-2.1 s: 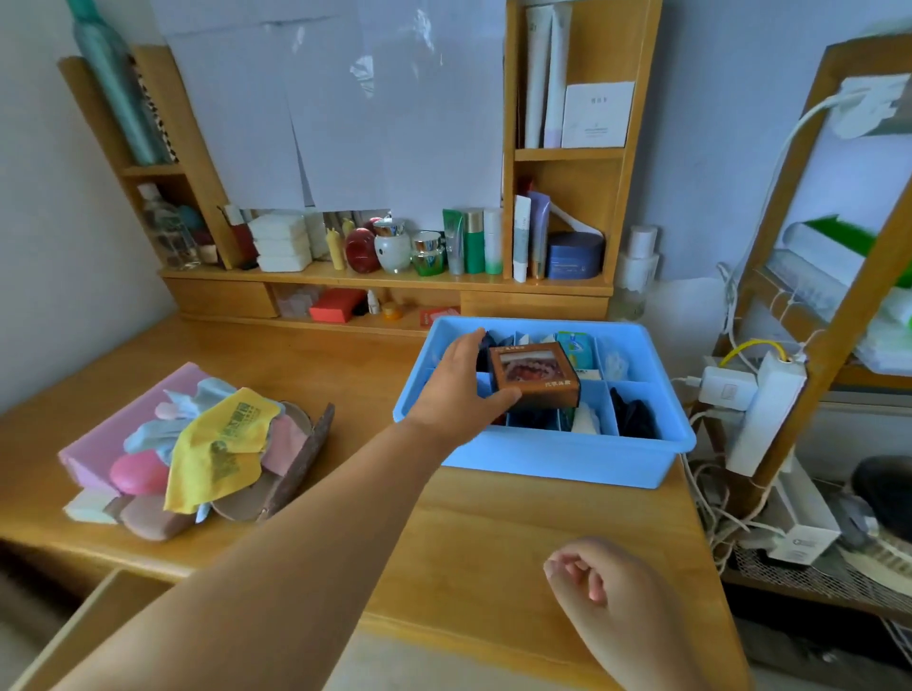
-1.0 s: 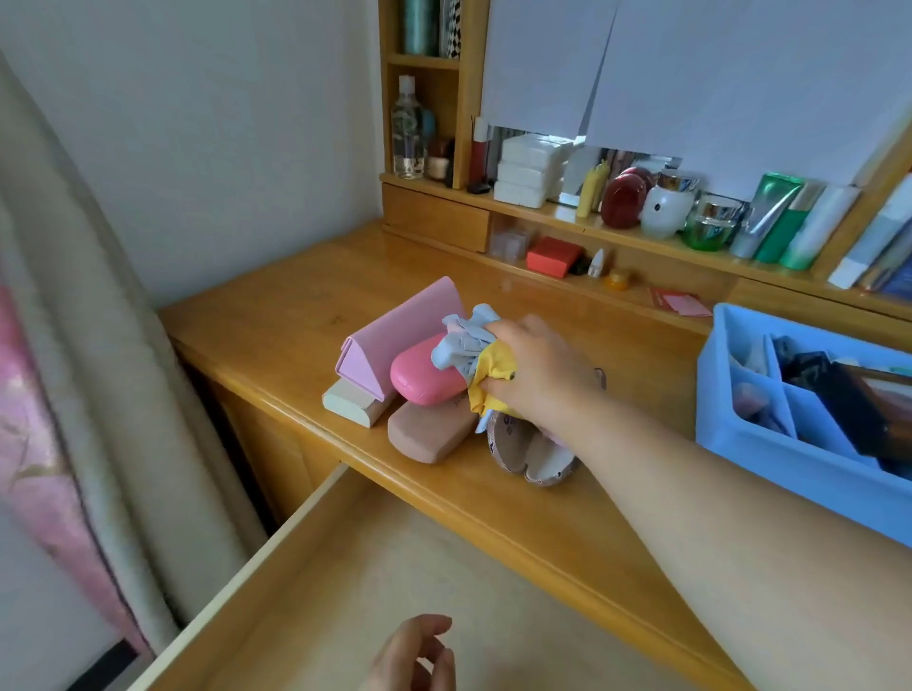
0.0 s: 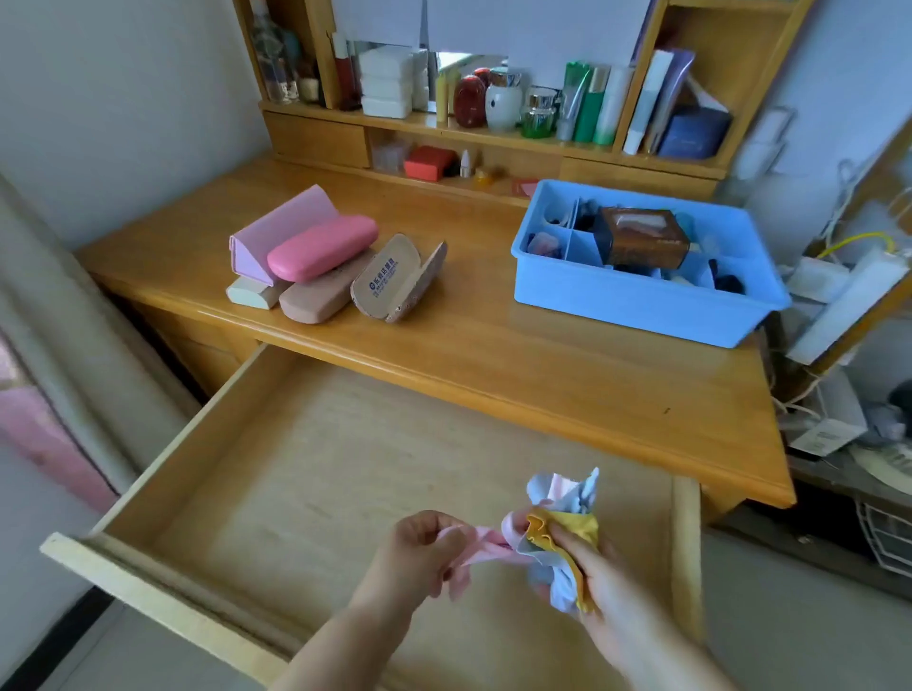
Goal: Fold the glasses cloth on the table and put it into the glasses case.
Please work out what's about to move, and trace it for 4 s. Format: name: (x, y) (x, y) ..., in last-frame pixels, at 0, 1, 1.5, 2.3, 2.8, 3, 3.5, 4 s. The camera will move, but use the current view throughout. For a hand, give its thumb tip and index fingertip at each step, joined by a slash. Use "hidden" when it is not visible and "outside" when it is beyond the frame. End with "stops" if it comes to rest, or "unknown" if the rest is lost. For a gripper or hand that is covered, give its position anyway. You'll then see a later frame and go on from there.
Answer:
pink glasses cloth: (482, 550) (427, 524) (507, 560) (527, 558) (499, 588) (516, 525) (508, 632) (503, 600)
yellow glasses cloth: (564, 541) (509, 532) (523, 527) stops
left hand: (471, 535)/(472, 549) (440, 440)/(435, 485) (487, 540)/(486, 504) (481, 533)/(483, 544) (433, 527)/(433, 548) (431, 513)/(432, 525) (436, 655)/(440, 654) (435, 570)/(431, 580)
right hand: (538, 527)/(527, 508) (449, 515)/(449, 436) (568, 530)/(574, 530) (617, 504)/(594, 518) (589, 527)/(581, 537) (594, 523)/(586, 528) (555, 683)/outside (570, 581)/(574, 598)

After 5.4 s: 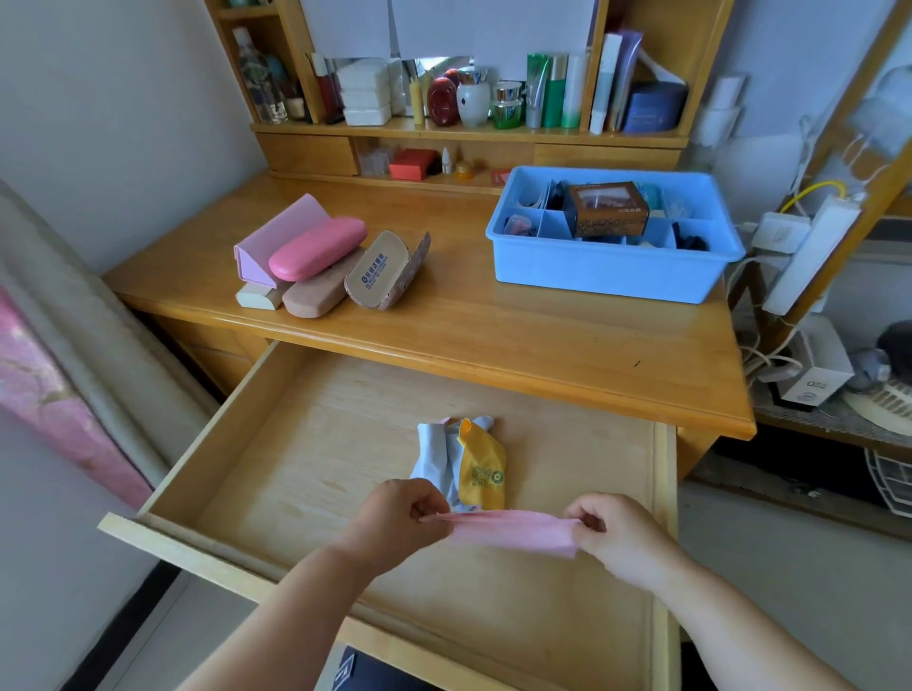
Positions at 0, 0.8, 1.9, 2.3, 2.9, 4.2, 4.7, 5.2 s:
pink glasses cloth: (510, 531) (499, 497) (521, 495) (528, 463) (532, 342) stops
yellow glasses cloth: (482, 466) (482, 466) (482, 466) (482, 466) (482, 466) (492, 472) (506, 527) (504, 544)
left hand: (443, 520)/(446, 516) (440, 470)/(442, 479) (498, 487)/(520, 475) (504, 447)/(492, 420) (501, 356)/(511, 321) (486, 454)/(498, 456) (493, 472)/(504, 480) (441, 530)/(432, 528)
right hand: (570, 527)/(563, 536) (547, 486)/(541, 485) (531, 469)/(519, 481) (550, 428)/(545, 449) (553, 348)/(565, 300) (491, 465)/(470, 429) (512, 514)/(538, 504) (568, 534)/(573, 534)

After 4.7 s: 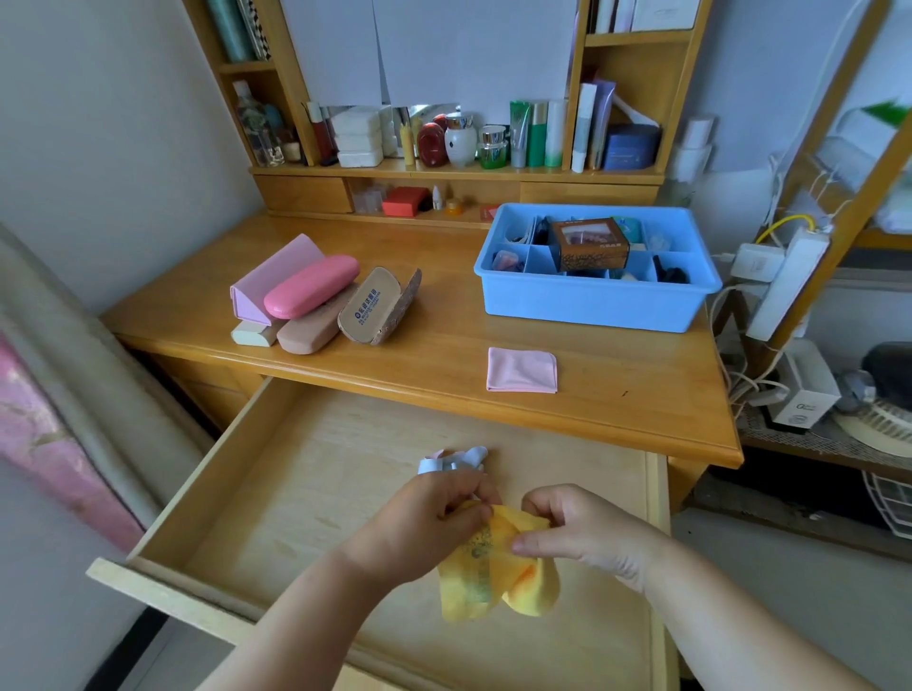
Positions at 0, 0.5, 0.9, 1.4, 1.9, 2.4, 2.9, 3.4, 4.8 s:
yellow glasses cloth: (494, 567) (495, 580) (499, 598) (499, 620) (501, 622) (502, 590) (490, 507) (505, 501) (521, 354)
left hand: (484, 507)/(495, 516) (434, 567)/(425, 566) (425, 555)/(429, 569) (428, 621)/(439, 624) (436, 595)/(448, 595) (439, 583)/(435, 579) (430, 483)/(432, 487) (512, 489)/(517, 483) (484, 378)/(495, 373)
right hand: (504, 550)/(530, 540) (562, 569)/(567, 569) (556, 541)/(555, 547) (569, 621)/(565, 626) (541, 591)/(549, 593) (550, 580)/(550, 570) (544, 490)/(542, 483) (510, 480)/(489, 484) (558, 379)/(547, 382)

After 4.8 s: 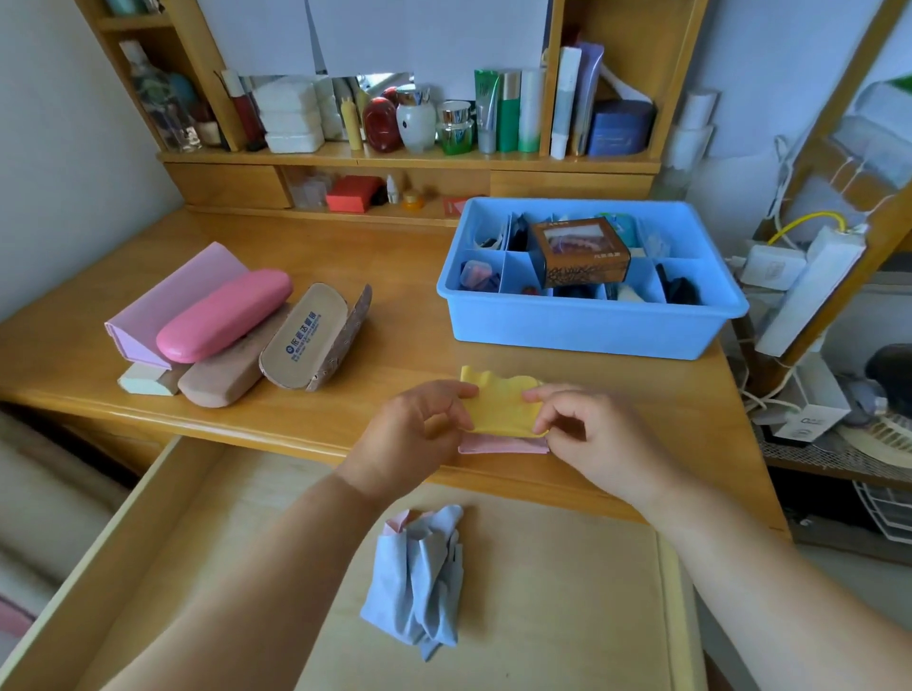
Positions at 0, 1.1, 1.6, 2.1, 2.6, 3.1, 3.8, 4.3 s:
light blue glasses cloth: (400, 581) (387, 567) (401, 624) outside outside outside (467, 669) (451, 685)
left hand: (454, 435)/(467, 432) (374, 516)/(378, 515) (398, 531)/(369, 542) (447, 655)/(443, 660) (359, 655)/(351, 664) outside (390, 646)/(390, 634) (401, 660)/(409, 656)
right hand: (549, 433)/(537, 443) (434, 549)/(414, 532) (407, 552)/(417, 549) outside/(497, 683) (541, 640)/(555, 646) outside (543, 631)/(552, 654) (453, 660)/(436, 602)

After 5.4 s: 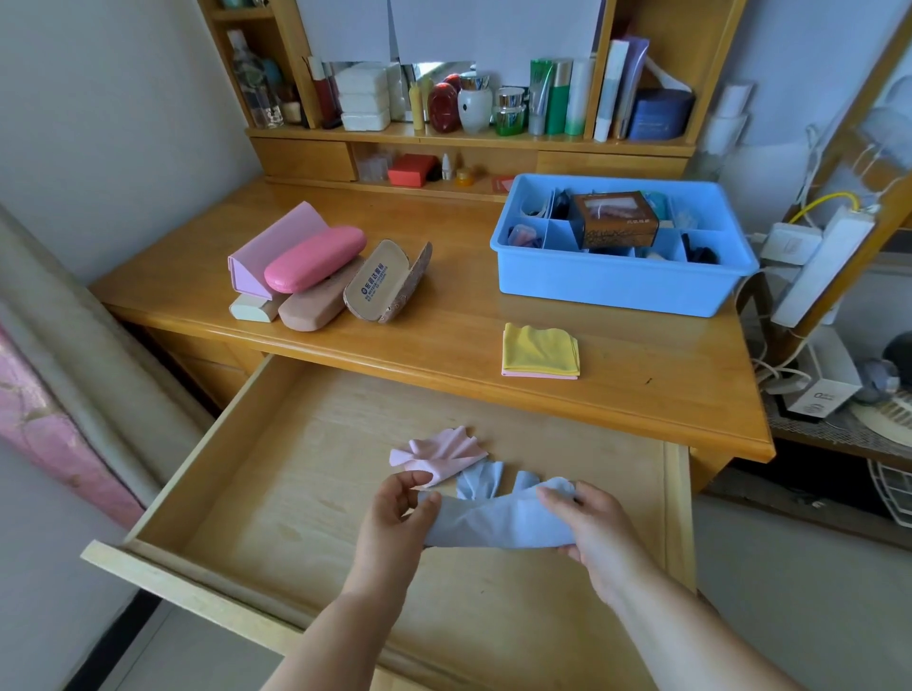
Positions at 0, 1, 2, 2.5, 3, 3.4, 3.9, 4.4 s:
light blue glasses cloth: (499, 519) (524, 500) (517, 486) (537, 468) (542, 322) (536, 344) stops
pale pink glasses cloth: (439, 453) (439, 453) (439, 453) (439, 453) (439, 453) (439, 453) (451, 445) (466, 496)
left hand: (434, 494)/(432, 480) (474, 499)/(496, 500) (542, 500)/(537, 493) (508, 471)/(495, 431) (510, 325)/(517, 309) (502, 343)/(508, 326) (443, 469)/(445, 461) (450, 444)/(459, 450)
right hand: (540, 488)/(547, 506) (567, 440)/(557, 463) (538, 479)/(533, 525) (554, 438)/(536, 447) (564, 316)/(584, 276) (559, 345)/(568, 317) (499, 497)/(495, 494) (477, 456)/(478, 466)

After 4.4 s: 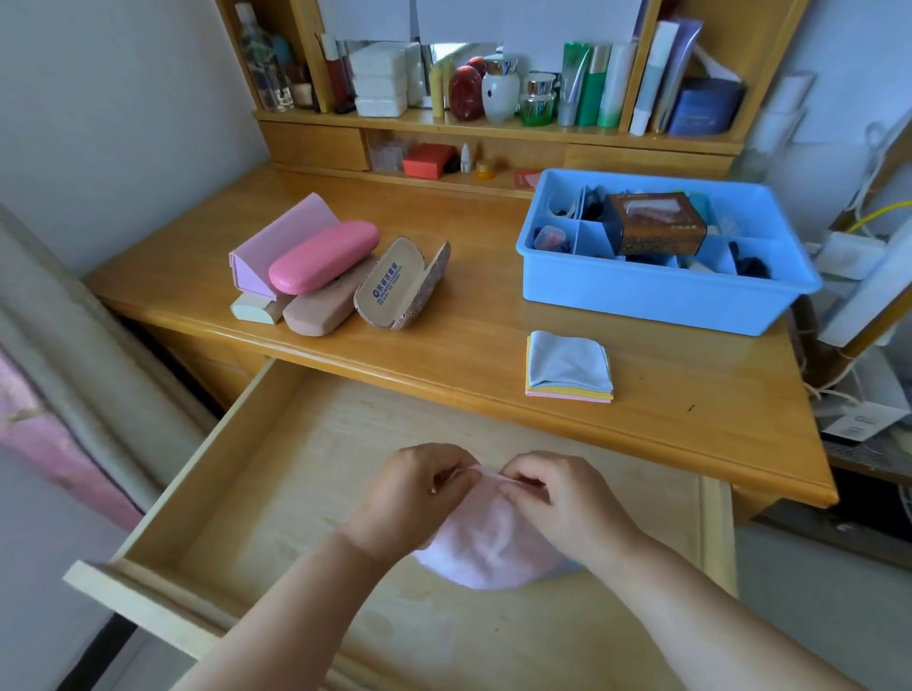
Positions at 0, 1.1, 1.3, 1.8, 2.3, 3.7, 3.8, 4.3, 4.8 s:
pale pink glasses cloth: (487, 536) (519, 497) (521, 540) (517, 551) (514, 547) (521, 511) (529, 513) (544, 554) (564, 473)
left hand: (468, 472)/(478, 479) (423, 503)/(447, 494) (445, 577)/(454, 583) (448, 539)/(434, 553) (485, 520)/(483, 490) (471, 494)/(465, 510) (518, 499)/(514, 519) (516, 511)/(535, 475) (524, 469)/(519, 471)
right hand: (498, 486)/(500, 498) (587, 495)/(592, 498) (589, 585)/(590, 589) (573, 529)/(579, 540) (540, 519)/(530, 497) (563, 489)/(563, 504) (541, 492)/(543, 517) (550, 504)/(541, 518) (601, 453)/(600, 461)

